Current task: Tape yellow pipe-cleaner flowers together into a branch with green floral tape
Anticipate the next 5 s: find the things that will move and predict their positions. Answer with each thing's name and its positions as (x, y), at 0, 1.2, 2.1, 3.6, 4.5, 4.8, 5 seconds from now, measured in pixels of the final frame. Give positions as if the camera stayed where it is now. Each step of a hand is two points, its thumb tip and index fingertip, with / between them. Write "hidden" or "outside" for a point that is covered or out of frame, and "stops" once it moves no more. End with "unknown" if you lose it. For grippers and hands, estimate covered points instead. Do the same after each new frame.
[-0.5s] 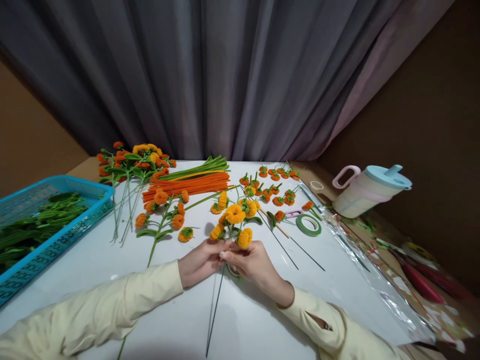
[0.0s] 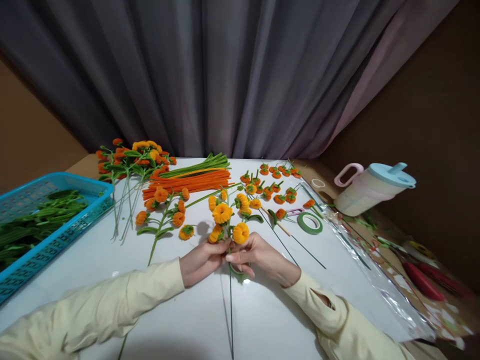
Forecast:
yellow pipe-cleaner flower branch: (228, 225) (230, 221) (235, 218) (222, 217) stops
single yellow pipe-cleaner flower: (255, 204) (255, 204) (255, 204) (255, 204) (255, 199) (267, 191) (270, 189)
left hand: (234, 241)/(242, 238) (237, 241)/(237, 248) (238, 242)/(243, 244) (227, 233)/(227, 234) (224, 231)/(220, 233) stops
right hand: (226, 259)/(242, 270) (224, 250)/(229, 263) (225, 248)/(231, 260) (258, 207)/(254, 207) (261, 203)/(254, 204) (270, 192)/(259, 190) (272, 195)/(262, 189)

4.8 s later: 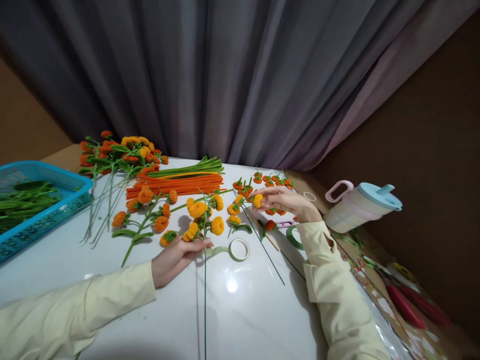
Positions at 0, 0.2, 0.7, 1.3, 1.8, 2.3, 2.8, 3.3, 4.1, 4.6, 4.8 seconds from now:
yellow pipe-cleaner flower branch: (204, 224) (205, 225) (207, 226) (206, 225) (206, 224) (206, 228) (205, 228) (206, 227) (203, 230) (214, 241) (220, 246)
single yellow pipe-cleaner flower: (257, 201) (260, 200) (235, 235) (213, 239) (206, 238) (211, 239) (211, 241) (212, 239) (206, 243) hidden hidden
left hand: (210, 241)/(206, 242) (209, 243)/(207, 242) (213, 244)/(213, 244) (213, 245)/(215, 243) (211, 248)/(218, 239) (213, 249)/(219, 239) (214, 250)/(216, 248) (214, 250)/(217, 243) (214, 256)/(218, 244) (220, 278)/(225, 258) (219, 286)/(214, 271)
right hand: (260, 202)/(250, 199) (262, 206)/(253, 198) (247, 247)/(240, 231) (233, 238)/(217, 231) (225, 239)/(215, 224) (205, 267)/(211, 252) (199, 264)/(205, 268) (205, 260)/(208, 269) (205, 267)/(208, 279) (209, 286)/(215, 287) (203, 293)/(220, 297)

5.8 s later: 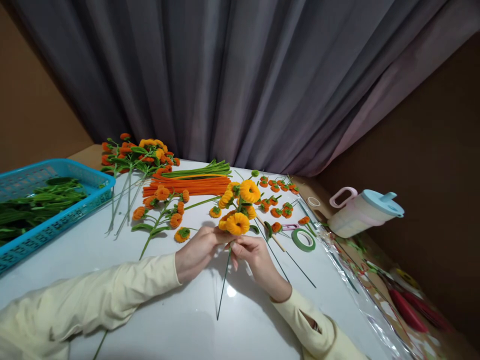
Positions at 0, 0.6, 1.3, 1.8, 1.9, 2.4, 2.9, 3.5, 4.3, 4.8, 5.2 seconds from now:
yellow pipe-cleaner flower branch: (237, 215) (234, 212) (240, 217) (240, 218) (239, 220) (236, 220) (237, 219) (236, 222) (237, 221) (227, 228) (224, 231)
left hand: (241, 234)/(241, 245) (241, 232)/(240, 252) (242, 239)/(245, 239) (243, 243)/(241, 241) (241, 246)/(239, 244) (237, 243)/(239, 241) (235, 230)/(239, 233) (241, 239)/(243, 245) (220, 223)/(230, 231) (222, 232)/(232, 222) (235, 241)/(236, 231)
right hand: (229, 242)/(233, 259) (233, 243)/(234, 254) (231, 244)/(233, 256) (231, 247)/(229, 257) (229, 253)/(228, 262) (229, 250)/(228, 262) (230, 248)/(236, 262) (228, 251)/(237, 267) (229, 250)/(239, 263) (224, 264)/(236, 275) (222, 266)/(233, 277)

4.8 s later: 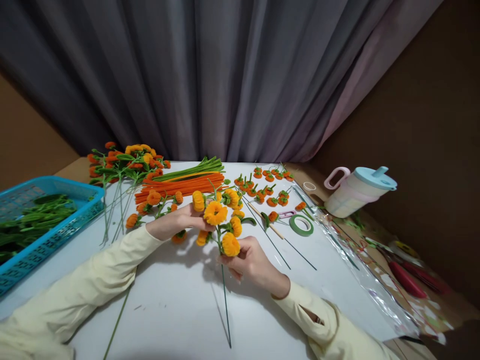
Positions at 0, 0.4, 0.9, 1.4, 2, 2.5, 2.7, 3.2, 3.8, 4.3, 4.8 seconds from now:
yellow pipe-cleaner flower branch: (219, 224) (215, 227) (214, 228) (220, 223) (220, 225) (224, 222) (221, 222) (221, 224) (220, 225) (218, 229) (212, 243)
left hand: (213, 229)/(223, 218) (225, 237)/(228, 226) (220, 233)/(223, 229) (204, 243)/(201, 235) (231, 258)/(233, 255) (225, 253)/(231, 242) (211, 230)/(206, 228) (225, 241)/(229, 225) (219, 228)/(222, 221) (223, 239)/(225, 231) (217, 249)/(206, 240)
right hand: (218, 260)/(232, 269) (216, 263)/(229, 271) (216, 262)/(230, 270) (220, 253)/(231, 260) (219, 260)/(225, 265) (221, 257)/(233, 262) (217, 256)/(235, 265) (218, 258)/(238, 269) (220, 260)/(239, 268) (219, 264)/(239, 270) (223, 279)/(234, 274)

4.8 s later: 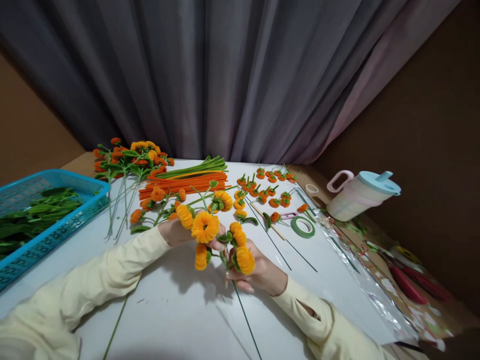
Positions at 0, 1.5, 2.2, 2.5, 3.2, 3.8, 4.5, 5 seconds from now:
yellow pipe-cleaner flower branch: (216, 240) (223, 218) (219, 221) (230, 210) (227, 214) stops
left hand: (222, 246)/(211, 238) (237, 235)/(229, 235) (237, 242)/(230, 240) unknown
right hand: (226, 275)/(236, 272) (227, 242)/(232, 256) (227, 255)/(225, 262) (233, 237)/(234, 246) (231, 236)/(234, 252) (222, 239)/(229, 254) (230, 241)/(237, 246) (225, 237)/(237, 250)

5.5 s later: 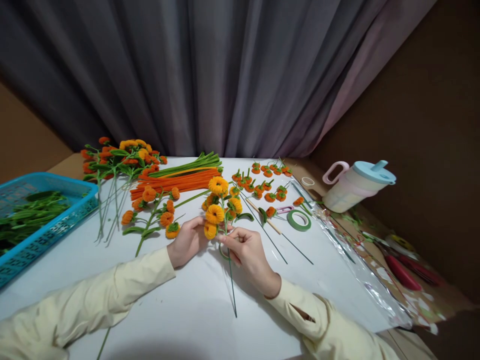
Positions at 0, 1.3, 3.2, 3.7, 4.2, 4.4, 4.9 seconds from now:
yellow pipe-cleaner flower branch: (222, 213) (218, 215) (212, 223) (208, 224) (209, 225) (214, 217) (212, 223)
left hand: (212, 219)/(219, 222) (223, 226)/(218, 239) (212, 191)/(202, 203) (209, 189)/(209, 201) (209, 189)/(208, 194) (191, 179)/(188, 190) (210, 245)/(211, 244)
right hand: (218, 234)/(232, 248) (214, 239)/(218, 251) (222, 255)/(228, 266) (211, 252)/(225, 266) (210, 258)/(227, 258) (212, 249)/(229, 252) (209, 249)/(226, 255)

